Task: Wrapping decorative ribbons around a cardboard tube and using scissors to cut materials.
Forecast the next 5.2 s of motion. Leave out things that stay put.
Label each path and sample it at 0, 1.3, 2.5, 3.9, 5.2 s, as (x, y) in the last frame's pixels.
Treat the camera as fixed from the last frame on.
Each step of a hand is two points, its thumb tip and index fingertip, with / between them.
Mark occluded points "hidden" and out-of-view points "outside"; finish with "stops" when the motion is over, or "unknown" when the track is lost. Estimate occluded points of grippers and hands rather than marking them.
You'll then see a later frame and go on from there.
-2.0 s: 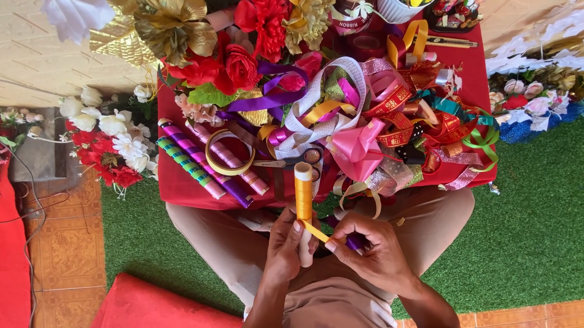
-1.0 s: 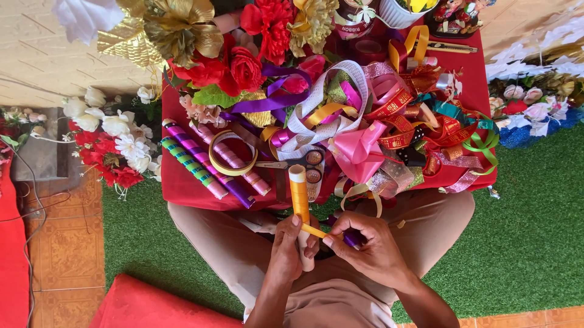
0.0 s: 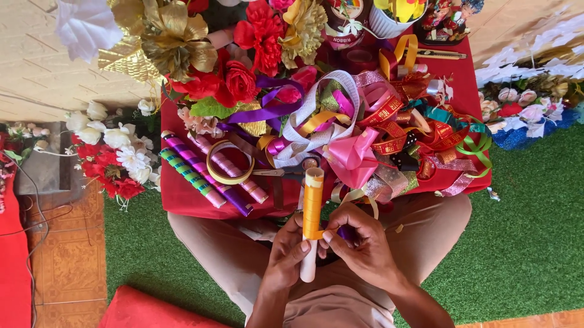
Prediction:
cardboard tube wrapped in yellow ribbon: (311, 219) (303, 216) (295, 217) (285, 218) (284, 220)
short purple ribbon: (348, 234) (336, 248) (339, 238) (355, 245) (323, 249)
left hand: (307, 243)/(310, 228) (299, 235)/(312, 234) (295, 236)/(310, 232) (286, 238)/(303, 228) (280, 236)/(301, 231)
right hand: (324, 233)/(333, 238) (312, 241)/(318, 240) (315, 235)/(317, 242) (341, 237)/(340, 238) (344, 252)/(344, 225)

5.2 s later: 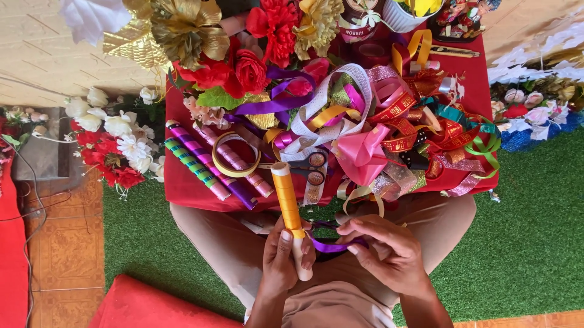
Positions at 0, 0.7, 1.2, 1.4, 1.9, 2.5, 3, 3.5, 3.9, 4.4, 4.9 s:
cardboard tube wrapped in yellow ribbon: (290, 215) (295, 219) (303, 225) (305, 229) (312, 236) (313, 234) (315, 236) (312, 234) (311, 234) (305, 237) (309, 228)
short purple ribbon: (330, 246) (328, 232) (330, 235) (327, 240) (344, 246) (343, 254) (342, 255) (339, 254) (337, 251) (331, 250) (334, 247)
left hand: (286, 232)/(307, 226) (290, 236)/(314, 232) (298, 243)/(317, 238) (301, 245)/(319, 235) (307, 255)/(323, 241) (311, 254)/(316, 234) (313, 257)/(318, 235) (313, 254)/(318, 244) (313, 255)/(319, 247) (304, 256)/(319, 240) (305, 251)/(323, 234)
right hand: (351, 249)/(354, 223) (342, 228)/(330, 216) (336, 235)/(332, 230) (332, 241)/(328, 236) (333, 250)/(326, 247) (320, 265)/(323, 252) (322, 257)/(321, 254) (322, 258)/(321, 252) (320, 257)/(327, 247) (316, 256)/(320, 246) (317, 251)/(319, 243)

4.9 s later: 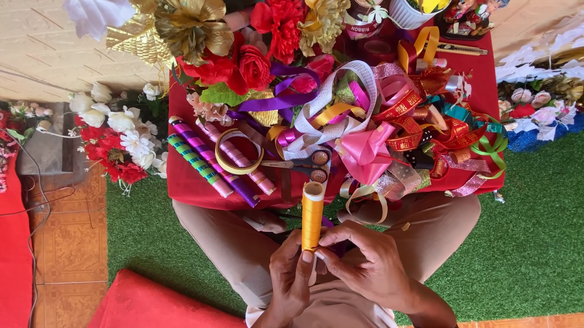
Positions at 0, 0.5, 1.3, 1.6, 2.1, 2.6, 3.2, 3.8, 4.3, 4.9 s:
cardboard tube wrapped in yellow ribbon: (311, 228) (313, 225) (313, 232) (312, 233) (304, 239) (306, 243) (307, 233) (314, 216) (308, 220) (314, 225)
short purple ribbon: (337, 247) (343, 247) (340, 248) (338, 249) (336, 256) (335, 256) (328, 253) (320, 243) (321, 249) (319, 256)
left hand: (307, 251)/(326, 234) (310, 249)/(320, 245) (310, 255)/(325, 241) (313, 254)/(326, 241) (308, 262)/(327, 246) (311, 267)/(326, 245) (310, 260)/(320, 227) (309, 240)/(314, 236) (306, 244)/(307, 239) (309, 251)/(310, 246)
right hand: (320, 251)/(322, 243) (324, 253)/(324, 242) (322, 254)/(330, 243) (321, 255)/(324, 243) (320, 262)/(326, 248) (316, 267)/(323, 250) (315, 256)/(310, 235) (316, 240)/(313, 224) (329, 242)/(315, 218) (316, 248)/(315, 233)

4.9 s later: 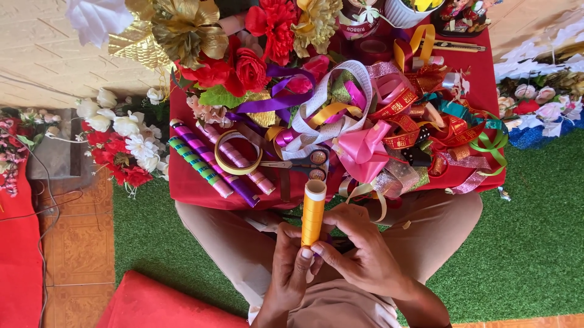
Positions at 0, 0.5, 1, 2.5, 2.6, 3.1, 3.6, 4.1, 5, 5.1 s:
cardboard tube wrapped in yellow ribbon: (311, 223) (305, 218) (217, 213) (263, 232) (277, 236) (326, 251) (321, 270) (329, 276) (309, 227) (314, 229)
short purple ribbon: (317, 253) (312, 244) (237, 223) (272, 245) (280, 255) hidden hidden hidden hidden hidden
roll of yellow tape: (238, 151) (238, 151) (234, 155) (277, 200) (283, 194) (290, 210) (298, 221) (304, 223) (280, 199) (284, 202)
left hand: (307, 249)/(309, 244) (303, 242)/(302, 239) (220, 235)/(227, 228) (257, 250)/(267, 237) (270, 254)/(278, 241) (306, 265)/(304, 244) (298, 283)/(309, 259) (304, 285)/(316, 262) (293, 248)/(298, 228) (298, 248)/(299, 229)
right hand: (313, 246)/(312, 231) (321, 235)/(307, 204) (257, 177)/(242, 158) (300, 214)/(290, 197) (305, 206)/(299, 199) (315, 193)/(310, 200) (314, 197)/(311, 188) (299, 215)/(296, 183) (296, 217)/(299, 214) (295, 217)/(300, 217)

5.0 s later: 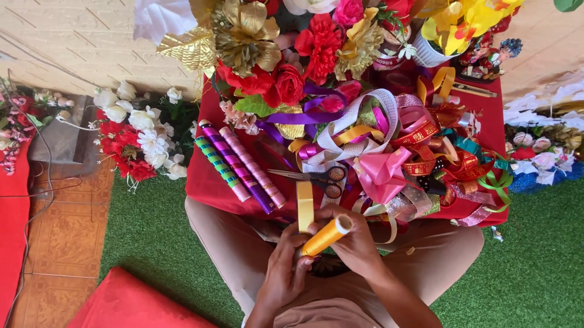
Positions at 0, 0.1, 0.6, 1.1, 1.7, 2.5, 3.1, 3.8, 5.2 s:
cardboard tube wrapped in yellow ribbon: (322, 240) (326, 242) (339, 252) (337, 249) (334, 245) (331, 245) (325, 241) (324, 244) (321, 249)
roll of yellow tape: (305, 207) (307, 211) (308, 220) (307, 221) (306, 224) (303, 225) (295, 225) stops
black-handled scissors: (311, 178) (311, 178) (311, 178) (311, 178) (311, 178) (311, 178) (314, 177) (313, 165) (325, 212)
left hand: (306, 258)/(310, 240) (309, 259)/(310, 241) (320, 266)/(315, 247) (318, 265)/(314, 245) (315, 262)/(311, 246) (314, 262)/(310, 247) (307, 261)/(303, 248) (305, 264)/(301, 249) (300, 268)/(298, 250)
right hand: (312, 228)/(314, 226) (310, 228)/(315, 228) (315, 211)/(315, 204) (313, 207)/(314, 203) (312, 202)/(314, 199) (314, 209)/(315, 205) (334, 189)/(330, 172) (332, 190)/(331, 161) (361, 223)/(335, 210)

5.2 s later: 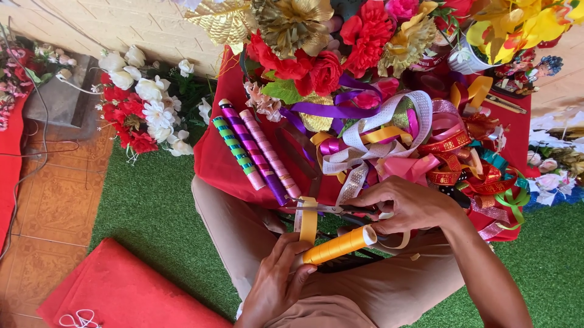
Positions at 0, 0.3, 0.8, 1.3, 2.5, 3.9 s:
black-handled scissors: (339, 210) (339, 210) (339, 210) (340, 208) (354, 195) (347, 215)
right hand: (375, 226)/(349, 209) (373, 225)/(354, 209) (370, 227)/(344, 208) (370, 225)/(344, 197) (397, 224)/(367, 187) (390, 228)/(353, 218)

